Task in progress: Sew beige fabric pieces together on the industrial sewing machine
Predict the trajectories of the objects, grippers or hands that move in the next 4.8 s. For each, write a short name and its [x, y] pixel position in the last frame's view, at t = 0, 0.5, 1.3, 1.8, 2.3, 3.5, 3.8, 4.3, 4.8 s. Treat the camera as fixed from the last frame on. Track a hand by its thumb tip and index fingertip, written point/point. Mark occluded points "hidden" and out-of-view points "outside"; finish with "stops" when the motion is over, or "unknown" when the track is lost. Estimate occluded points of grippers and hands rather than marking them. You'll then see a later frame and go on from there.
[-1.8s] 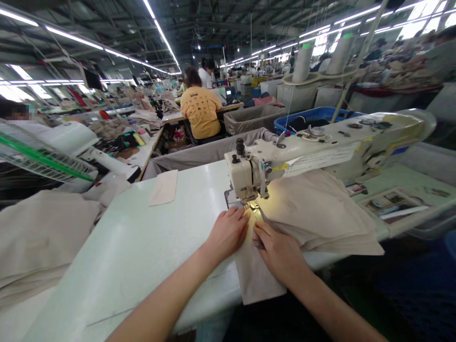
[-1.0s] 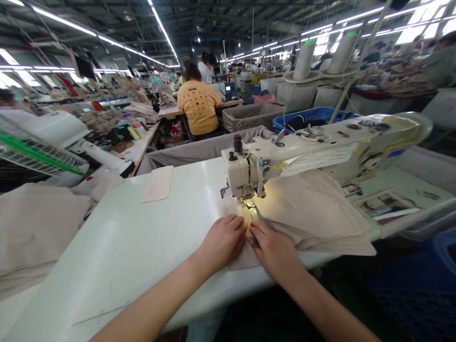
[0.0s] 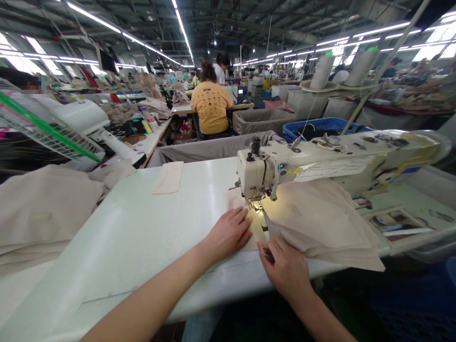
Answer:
beige fabric piece: [247, 217] [227, 224] hidden hidden hidden hidden hidden hidden hidden
beige fabric piece: [318, 217] [318, 217] [305, 213] [303, 211] [305, 212] [238, 272] [234, 253] [234, 242] [224, 274]
small dark thread snips: [267, 254] [268, 256] [333, 237] [339, 226] [335, 226] [278, 301] [278, 253] [278, 268] [260, 290]
left hand: [250, 232]/[253, 221] [239, 261]/[242, 237] [219, 214]/[221, 206] [277, 237]/[291, 227] [293, 231]/[300, 227] [204, 301]/[217, 288] [200, 258]/[206, 260] [199, 251]/[202, 235] [210, 288]/[227, 286]
right hand: [262, 243]/[267, 257] [261, 246]/[269, 259] [322, 230]/[316, 231] [323, 217]/[327, 229] [319, 218]/[326, 231] [282, 289]/[263, 288] [265, 255]/[259, 244] [259, 256]/[265, 265] outside/[235, 271]

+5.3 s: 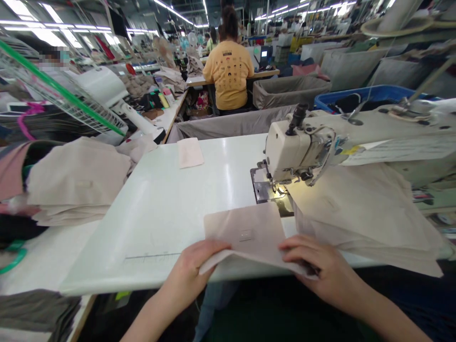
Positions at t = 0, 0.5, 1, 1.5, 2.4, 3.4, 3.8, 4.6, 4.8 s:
beige fabric piece: [248, 241] [249, 227] [250, 232] [251, 233] [248, 229] [249, 230] [249, 230] [253, 233] [253, 234]
small dark thread snips: [306, 270] [295, 238] [299, 240] [299, 240] [300, 234] [300, 234] [300, 232] [303, 236] [302, 236]
left hand: [221, 252]/[232, 246] [220, 226]/[222, 236] [214, 236]/[223, 232] [213, 235]/[222, 232] [215, 235]/[218, 224] [216, 237]/[219, 223] [217, 236]/[219, 222] [214, 235]/[222, 223] [213, 235]/[222, 224]
right hand: [294, 261]/[286, 262] [277, 234]/[281, 236] [280, 235]/[279, 230] [280, 237]/[280, 232] [284, 225]/[279, 226] [287, 225]/[279, 226] [286, 223]/[279, 224] [285, 228]/[282, 227] [283, 230]/[282, 230]

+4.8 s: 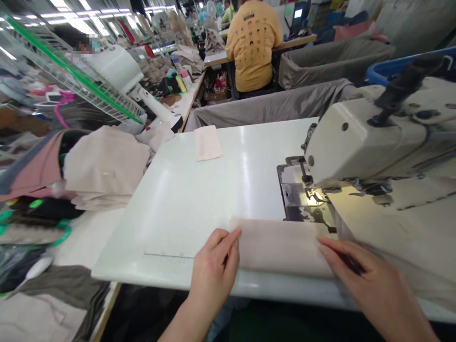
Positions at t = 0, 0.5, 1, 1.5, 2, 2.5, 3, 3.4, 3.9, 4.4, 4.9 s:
beige fabric piece: [281, 248] [280, 248] [279, 248] [281, 237] [292, 201] [297, 189] [298, 187] [299, 185] [297, 173] [288, 162] [277, 171]
small dark thread snips: [351, 263] [351, 263] [350, 263] [331, 259] [319, 250] [316, 240] [314, 235] [313, 235] [310, 226] [305, 230] [310, 235]
left hand: [233, 243]/[243, 231] [233, 244]/[243, 233] [233, 243]/[243, 232] [244, 223]/[245, 221] [294, 189]/[295, 174] [299, 180]/[298, 173] [297, 180]/[298, 173] [298, 184]/[299, 183] [308, 215]/[313, 216] [304, 201]/[311, 196] [302, 211]/[306, 194]
right hand: [322, 250]/[317, 246] [324, 248]/[319, 245] [322, 249]/[317, 245] [327, 249]/[316, 238] [318, 243]/[312, 238] [315, 234]/[311, 230] [316, 231]/[314, 234] [315, 230]/[312, 227] [316, 224]/[307, 209] [309, 229]/[303, 211] [313, 231]/[305, 214]

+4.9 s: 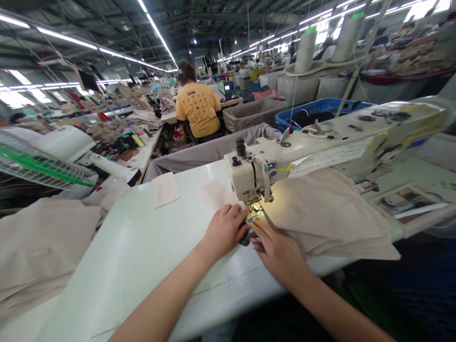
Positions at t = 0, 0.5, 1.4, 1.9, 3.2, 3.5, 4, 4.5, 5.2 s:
beige fabric piece: [224, 200] [224, 241] [221, 213] [221, 213] [213, 263] [223, 248] [221, 251] [228, 241] [226, 235]
small dark thread snips: [257, 244] [265, 253] [256, 235] [257, 242] [271, 253] [279, 259] [272, 272] [269, 251] [265, 248]
left hand: [248, 227]/[249, 212] [253, 251]/[258, 237] [247, 218]/[250, 215] [246, 219]/[252, 211] [226, 240]/[235, 238] [203, 237]/[199, 238] [239, 254]/[245, 242] [257, 234]/[256, 220] [255, 231]/[256, 218]
right hand: [258, 240]/[251, 228] [265, 249]/[259, 236] [258, 234]/[253, 224] [259, 239]/[252, 226] [274, 247]/[261, 236] [286, 259]/[263, 239] [281, 267]/[259, 261] [277, 245]/[260, 237] [274, 243]/[257, 235]

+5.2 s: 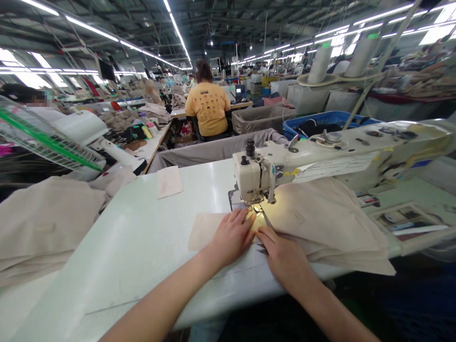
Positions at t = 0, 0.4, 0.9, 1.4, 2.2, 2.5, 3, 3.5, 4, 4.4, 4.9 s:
beige fabric piece: [225, 232] [224, 231] [225, 227] [223, 211] [217, 225] [256, 262] [215, 225] [219, 204] [214, 216] [249, 264] [255, 261]
small dark thread snips: [261, 249] [260, 248] [262, 253] [255, 234] [260, 250] [266, 252] [262, 256] [258, 253] [258, 252] [260, 251] [262, 248]
left hand: [253, 231]/[256, 218] [253, 231]/[256, 218] [252, 244]/[256, 237] [250, 226]/[251, 229] [246, 226]/[248, 218] [253, 244]/[254, 241] [244, 224]/[243, 208] [241, 215]/[243, 204] [233, 212]/[233, 211] [249, 233]/[251, 227] [252, 228]/[252, 221]
right hand: [271, 244]/[255, 235] [270, 245]/[255, 236] [274, 250]/[256, 236] [263, 234]/[251, 224] [266, 247]/[254, 232] [272, 253]/[257, 237] [269, 255]/[254, 243] [264, 251]/[250, 240] [262, 249]/[250, 241] [261, 249]/[252, 236] [262, 246]/[253, 234]

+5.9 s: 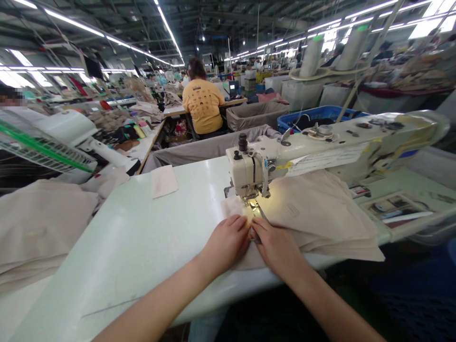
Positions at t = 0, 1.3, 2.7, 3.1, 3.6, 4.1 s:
beige fabric piece: [244, 234] [242, 218] hidden hidden hidden hidden
beige fabric piece: [314, 207] [314, 207] [281, 230] [242, 244] [212, 264] [230, 260]
small dark thread snips: [254, 237] [268, 258] [292, 282] [283, 283] [241, 290] [279, 271]
left hand: [247, 237]/[250, 232] [243, 231]/[247, 218] [259, 254]/[277, 242] [208, 265]/[221, 254] [209, 307]/[202, 317] [188, 313]/[202, 308]
right hand: [260, 237]/[249, 225] [260, 248]/[270, 262] [291, 270]/[281, 275] [266, 291]/[267, 268] [244, 275]/[220, 260] [266, 269]/[261, 274]

